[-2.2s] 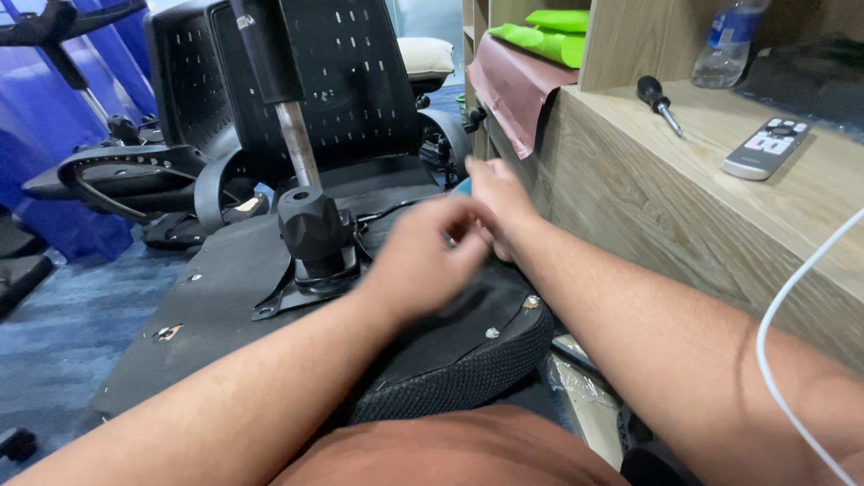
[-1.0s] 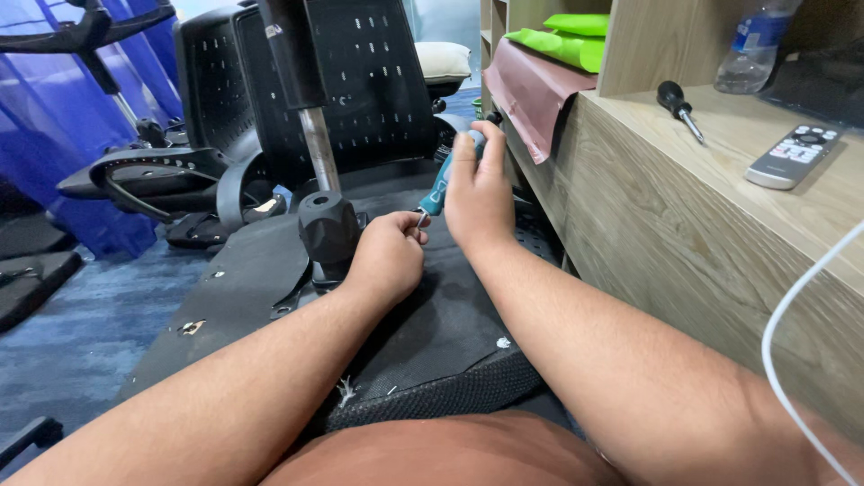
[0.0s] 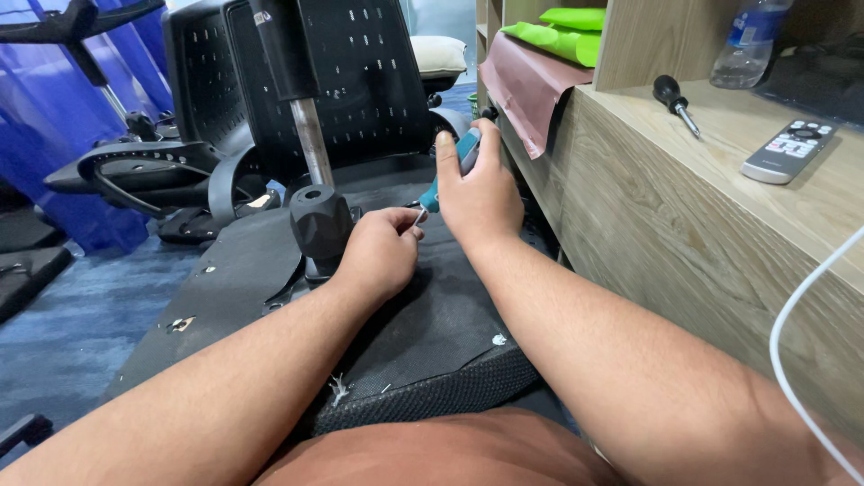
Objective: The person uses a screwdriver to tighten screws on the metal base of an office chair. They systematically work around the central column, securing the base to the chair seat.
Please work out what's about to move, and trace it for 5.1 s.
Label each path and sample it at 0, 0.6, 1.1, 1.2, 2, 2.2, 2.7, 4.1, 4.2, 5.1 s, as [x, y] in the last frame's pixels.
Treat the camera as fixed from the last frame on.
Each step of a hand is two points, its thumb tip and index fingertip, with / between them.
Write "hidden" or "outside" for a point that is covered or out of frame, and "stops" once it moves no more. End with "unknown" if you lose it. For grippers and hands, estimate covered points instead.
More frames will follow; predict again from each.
right hand: [448, 145]/[475, 130] [459, 143]/[471, 113] [458, 148]/[469, 108] [442, 141]/[464, 114] [448, 138]/[465, 120] [445, 136]/[463, 109] [461, 134]/[456, 112] [450, 150]/[472, 115] [443, 142]/[474, 121] [441, 148]/[468, 132]

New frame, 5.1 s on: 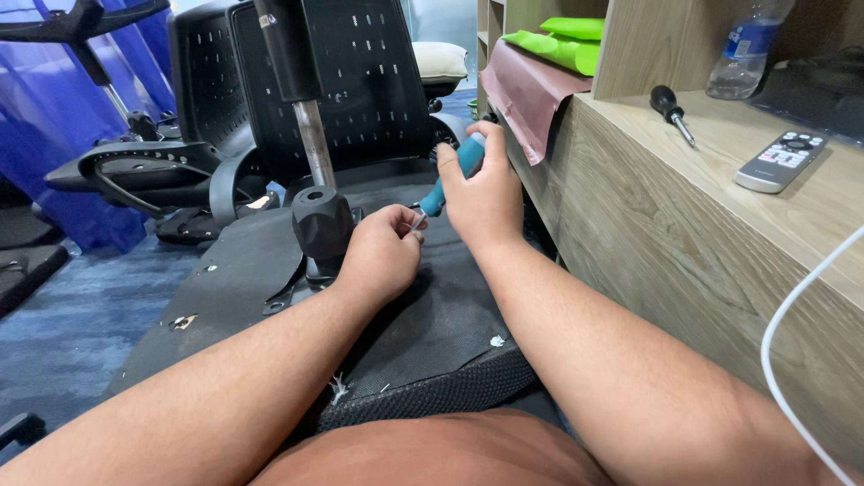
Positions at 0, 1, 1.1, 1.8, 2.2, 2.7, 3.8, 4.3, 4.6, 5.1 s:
teal and grey screwdriver: [437, 193] [432, 176] [430, 176] [443, 189] [448, 192] [447, 187] [449, 186] [432, 188] [446, 193] [446, 195]
left hand: [420, 235]/[420, 228] [421, 217]/[420, 230] [421, 217]/[421, 229] [431, 227]/[427, 239] stops
right hand: [446, 152]/[472, 137] [428, 132]/[433, 147] [428, 135]/[430, 142] [451, 161]/[445, 154] [455, 160]/[457, 161] [457, 172]/[451, 146] [458, 163]/[450, 147] [436, 153]/[443, 151] [450, 149]/[453, 170] [454, 174]/[446, 160]

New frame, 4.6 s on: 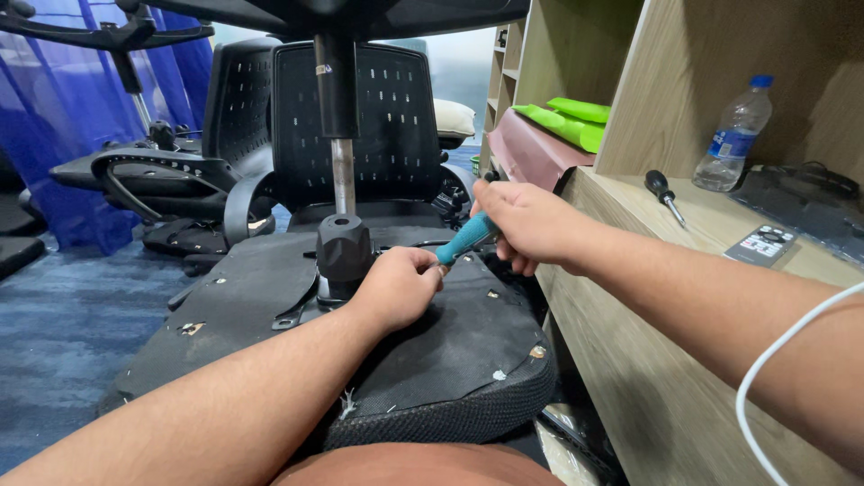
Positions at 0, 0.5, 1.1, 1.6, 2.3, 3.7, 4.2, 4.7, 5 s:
right hand: [475, 204]/[473, 221] [476, 225]/[468, 211] [477, 218]/[478, 214] [478, 219]/[474, 217] [480, 227]/[470, 207] [483, 227]/[476, 231] [479, 230]/[474, 236] [476, 237]/[472, 220] [476, 211]/[474, 227]

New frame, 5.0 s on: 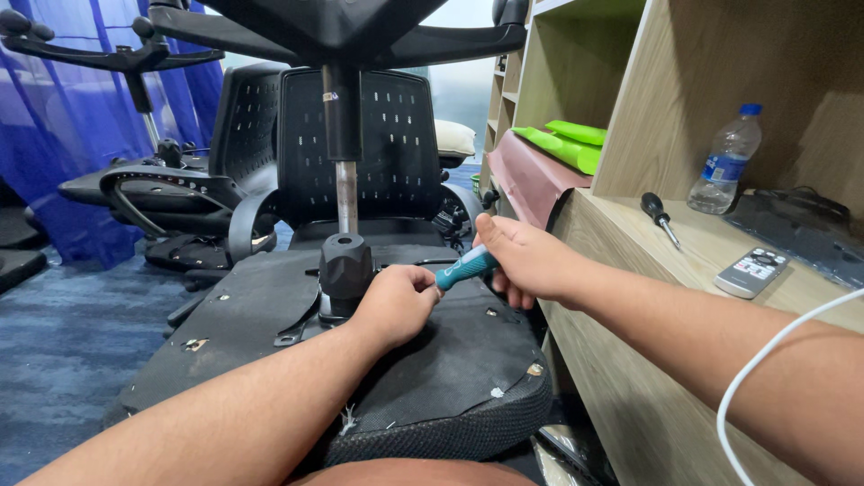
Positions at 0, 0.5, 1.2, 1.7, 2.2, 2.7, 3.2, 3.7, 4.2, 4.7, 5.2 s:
right hand: [476, 233]/[474, 248] [473, 247]/[474, 234] [479, 249]/[474, 235] [482, 238]/[485, 236] [479, 234]/[487, 229] [478, 253]/[475, 230] [473, 247]/[477, 223] [482, 236]/[481, 240] [481, 242]/[478, 249] [475, 253]/[471, 230] [483, 242]/[479, 238]

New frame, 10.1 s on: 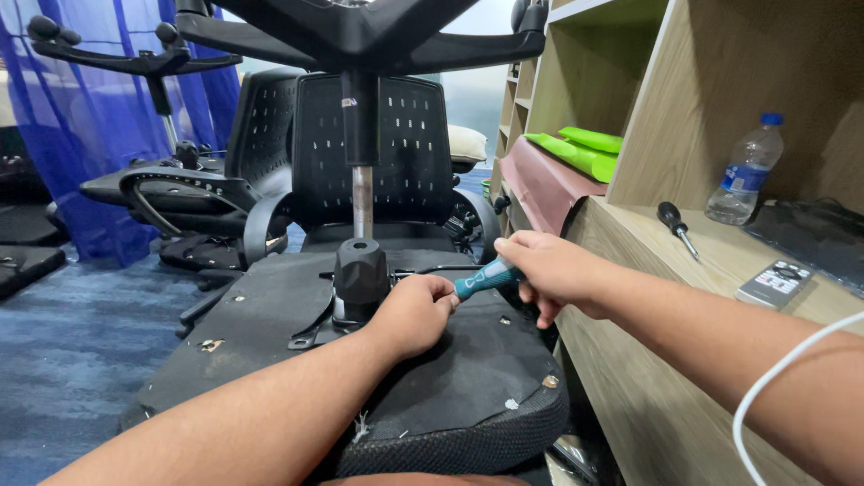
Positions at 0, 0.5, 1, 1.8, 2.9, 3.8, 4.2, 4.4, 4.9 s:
teal and grey screwdriver: [478, 281] [478, 270] [477, 276] [479, 279] [479, 287] [473, 264] [475, 278] stops
right hand: [500, 259]/[500, 264] [500, 263]/[496, 240] [502, 251]/[498, 258] [496, 262]/[492, 250] [497, 271]/[499, 270] [496, 259]/[486, 248] [499, 269]/[491, 257] stops

